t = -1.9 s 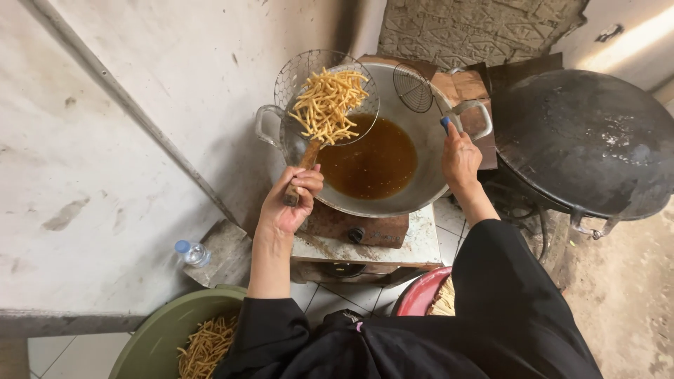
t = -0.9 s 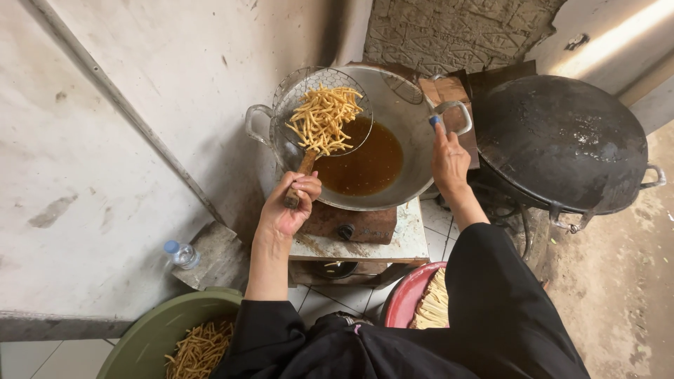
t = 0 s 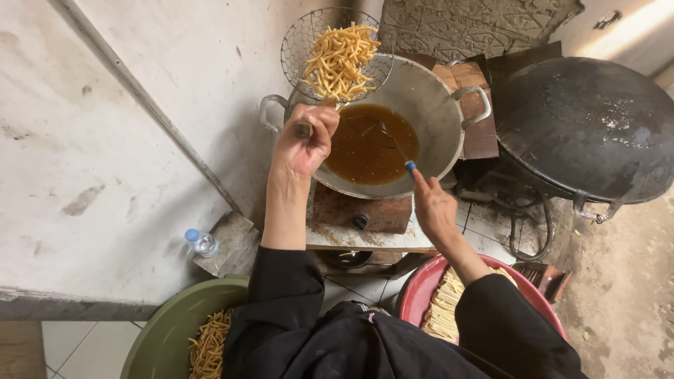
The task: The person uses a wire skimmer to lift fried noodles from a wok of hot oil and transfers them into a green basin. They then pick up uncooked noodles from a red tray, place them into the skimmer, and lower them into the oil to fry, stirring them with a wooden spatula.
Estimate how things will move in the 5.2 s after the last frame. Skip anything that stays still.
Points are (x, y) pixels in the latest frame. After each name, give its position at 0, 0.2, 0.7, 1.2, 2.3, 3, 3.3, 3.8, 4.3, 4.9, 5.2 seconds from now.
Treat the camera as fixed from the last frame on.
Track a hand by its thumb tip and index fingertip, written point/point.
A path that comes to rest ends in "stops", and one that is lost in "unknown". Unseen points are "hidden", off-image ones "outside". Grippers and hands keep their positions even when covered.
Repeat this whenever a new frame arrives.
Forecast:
large mesh skimmer with wooden handle: (333, 88) (336, 84) (330, 93) (330, 113) (329, 87) (336, 112) (335, 145) (332, 141) stops
spiral wire skimmer with blue handle: (391, 139) (374, 140) (367, 125) (366, 138) (494, 79) (462, 109) (466, 116) (457, 125) (456, 124) (454, 128) (435, 126)
bunch of golden fried noodles: (340, 61) (345, 56) (339, 66) (335, 87) (335, 57) (347, 76) (344, 121) (341, 114) (342, 105) (340, 106) (340, 110)
left hand: (310, 106)/(308, 112) (321, 93)/(312, 102) (319, 99)/(309, 111) (319, 118)/(311, 127) (308, 138)/(326, 134) (317, 164)/(333, 158) (319, 179)/(334, 177) stops
right hand: (417, 191)/(415, 176) (401, 195)/(395, 175) (389, 177)/(387, 159) (389, 185)/(388, 169) (477, 166)/(493, 141) (457, 188)/(467, 171) (459, 183)/(467, 171) (450, 197)/(455, 188) (455, 191)/(452, 186) (454, 194)/(451, 190) (450, 194)/(446, 188)

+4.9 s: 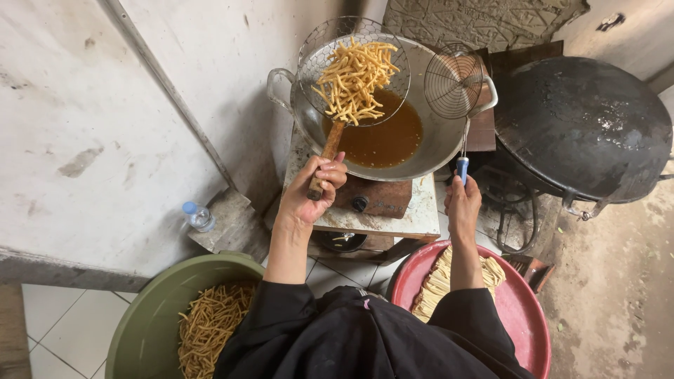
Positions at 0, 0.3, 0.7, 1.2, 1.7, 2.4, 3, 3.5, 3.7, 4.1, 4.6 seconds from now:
large mesh skimmer with wooden handle: (343, 111) (344, 112) (343, 114) (341, 113) (346, 89) (353, 73) (354, 105) (365, 95) (367, 98) (365, 103) (362, 112)
spiral wire skimmer with blue handle: (463, 113) (447, 108) (409, 102) (436, 99) (497, 78) (489, 90) (452, 123) (405, 126) (382, 127) stops
bunch of golden fried noodles: (355, 79) (355, 83) (354, 85) (351, 85) (361, 51) (369, 39) (368, 71) (385, 56) (387, 61) (383, 67) (380, 79)
left hand: (325, 162)/(344, 153) (327, 159)/(345, 152) (326, 157)/(344, 153) (325, 156)/(342, 151) (325, 146)/(344, 140) (326, 137)/(347, 130) (330, 160)/(349, 152) (334, 162)/(355, 150) (335, 165)/(356, 153) (335, 169)/(356, 156) (330, 175)/(351, 165)
right hand: (458, 179)/(454, 175) (456, 177)/(452, 171) (434, 178)/(437, 171) (447, 170)/(450, 163) (475, 166)/(480, 158) (471, 170)/(472, 164) (457, 183)/(449, 180) (415, 173)/(406, 173) (398, 166)/(389, 169) (392, 157)/(384, 161) (390, 158)/(387, 163)

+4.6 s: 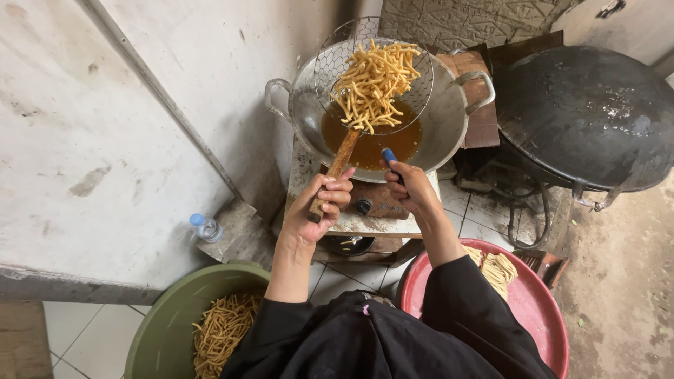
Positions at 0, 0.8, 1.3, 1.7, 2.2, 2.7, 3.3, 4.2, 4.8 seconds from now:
large mesh skimmer with wooden handle: (359, 118) (357, 119) (342, 115) (337, 128) (336, 131) (344, 107) (347, 87) (339, 131) (346, 114)
spiral wire skimmer with blue handle: (376, 131) (380, 137) (432, 126) (468, 104) (461, 114) (478, 106) (512, 92) (462, 119) (462, 117)
bunch of golden fried noodles: (375, 84) (369, 85) (351, 79) (344, 98) (344, 102) (356, 69) (360, 53) (348, 101) (358, 82)
left hand: (331, 182)/(352, 170) (337, 177)/(351, 169) (327, 175)/(340, 166) (326, 182)/(337, 175) (328, 182)/(337, 176) (333, 166)/(342, 159) (331, 161)/(344, 150) (329, 178)/(338, 173) (333, 171)/(342, 165)
right hand: (391, 162)/(388, 166) (393, 169)/(387, 171) (441, 182)/(437, 182) (464, 173)/(471, 166) (458, 182)/(461, 175) (468, 178)/(470, 170) (482, 174)/(489, 165) (460, 186)/(460, 183) (462, 181)/(457, 188)

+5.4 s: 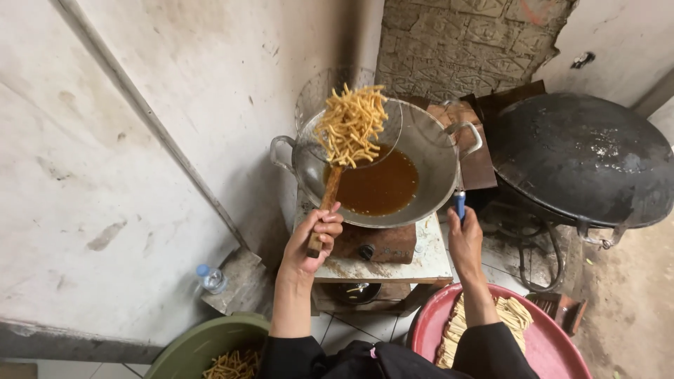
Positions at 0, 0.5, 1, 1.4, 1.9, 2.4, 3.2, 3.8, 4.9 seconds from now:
large mesh skimmer with wooden handle: (340, 154) (340, 134) (343, 147) (344, 169) (341, 159) (341, 167) (341, 171) (339, 169) (341, 144)
spiral wire skimmer with blue handle: (453, 151) (494, 124) (478, 132) (455, 156) (458, 152) (451, 158) (449, 157) (441, 155) (467, 137)
bunch of golden fried noodles: (351, 124) (351, 100) (355, 116) (353, 143) (351, 130) (349, 138) (350, 143) (348, 142) (352, 108)
left hand: (326, 213)/(337, 205) (322, 206)/(335, 194) (326, 211)/(340, 201) (328, 219)/(341, 213) (326, 213)/(338, 205) (325, 223)/(339, 214) (326, 228)/(340, 219) (326, 226)/(339, 216) (324, 207)/(340, 198)
right hand: (456, 210)/(453, 210) (472, 203)/(466, 201) (471, 209)/(464, 212) (455, 219)/(453, 229) (459, 217)/(454, 225) (452, 220)/(447, 227) (448, 224)/(446, 230) (443, 226)/(444, 229) (459, 209)/(457, 210)

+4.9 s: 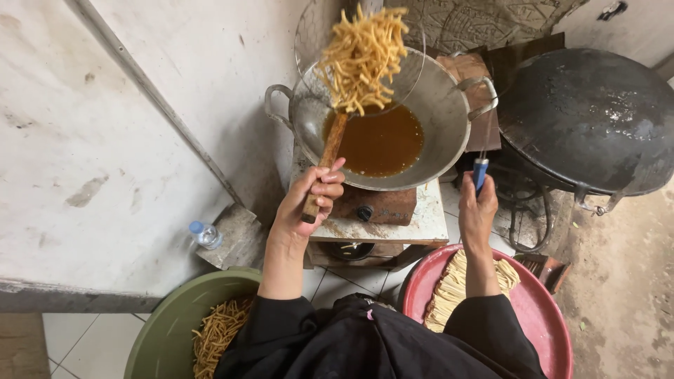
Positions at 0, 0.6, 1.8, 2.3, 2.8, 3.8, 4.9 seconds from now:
large mesh skimmer with wooden handle: (347, 100) (351, 102) (348, 94) (344, 116) (341, 126) (331, 93) (323, 108)
spiral wire skimmer with blue handle: (487, 97) (478, 117) (503, 102) (500, 100) (464, 125) (423, 130) (371, 151)
bunch of golden fried noodles: (361, 58) (370, 61) (366, 49) (360, 81) (352, 98) (341, 61) (333, 72)
left hand: (326, 172)/(343, 161) (327, 181)/(344, 168) (324, 177)/(340, 164) (324, 185)/(339, 174) (321, 183)/(336, 175) (308, 156)/(326, 147) (307, 168)/(322, 158)
right hand: (469, 177)/(466, 178) (464, 188)/(460, 189) (472, 182)/(467, 182) (474, 181)/(470, 183) (459, 191)/(456, 195) (446, 190)/(448, 193) (405, 172)/(407, 186)

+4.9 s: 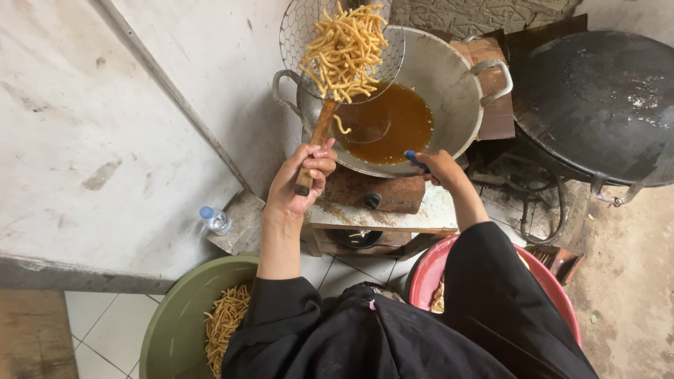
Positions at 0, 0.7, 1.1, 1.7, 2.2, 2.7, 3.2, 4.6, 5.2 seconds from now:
large mesh skimmer with wooden handle: (334, 87) (351, 116) (356, 113) (354, 116) (349, 79) (358, 70) (351, 112) (333, 108) (344, 109)
spiral wire skimmer with blue handle: (381, 135) (430, 66) (414, 68) (424, 73) (537, 49) (530, 68) (482, 88) (448, 68) (503, 37)
bunch of golden fried noodles: (344, 51) (361, 88) (368, 85) (366, 87) (362, 38) (376, 32) (361, 84) (342, 80) (353, 80)
left hand: (317, 149)/(332, 140) (335, 166)/(347, 160) (339, 164)/(351, 159) (337, 166)/(350, 161) (330, 146)/(345, 137) (337, 141)/(353, 133) (332, 167)/(346, 160) (320, 167)/(333, 159) (327, 162)/(340, 156)
right hand: (417, 156)/(418, 171) (449, 121)/(458, 116) (439, 130)/(447, 117) (443, 137)/(448, 128) (504, 141)/(514, 127) (500, 153)/(506, 144) (488, 148)/(493, 140) (475, 104)/(478, 103) (503, 93)/(512, 82)

